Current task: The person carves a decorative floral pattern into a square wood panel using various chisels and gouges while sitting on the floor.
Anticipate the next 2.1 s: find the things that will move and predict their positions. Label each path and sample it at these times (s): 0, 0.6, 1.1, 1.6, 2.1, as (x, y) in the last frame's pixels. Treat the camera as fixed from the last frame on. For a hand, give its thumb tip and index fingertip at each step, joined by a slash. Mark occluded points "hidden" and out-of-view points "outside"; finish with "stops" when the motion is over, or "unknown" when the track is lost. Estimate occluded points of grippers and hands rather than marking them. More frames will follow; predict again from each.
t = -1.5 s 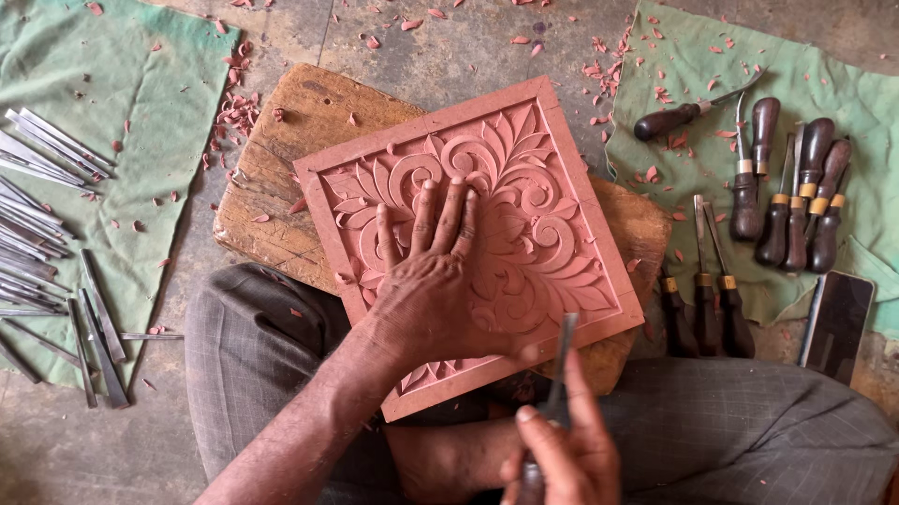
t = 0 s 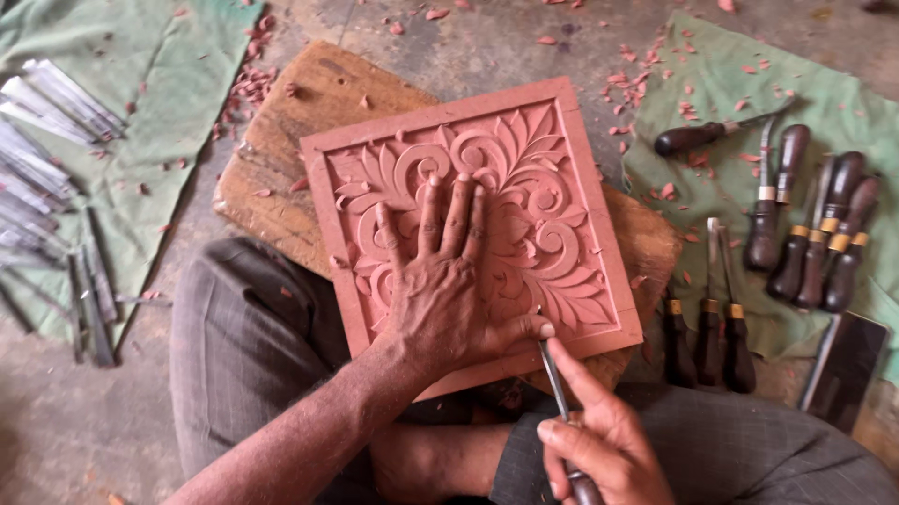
steel chisel with dark wooden handle: (565, 414) (569, 427) (509, 423) (511, 420) (557, 407)
left hand: (547, 328)/(469, 184) (536, 356)/(432, 199) (538, 350)/(412, 217) (535, 342)/(410, 215) (538, 332)/(409, 214)
right hand: (549, 431)/(544, 341) (544, 434)/(577, 352) (488, 404)/(544, 347) (492, 401)/(537, 343) (545, 433)/(545, 348)

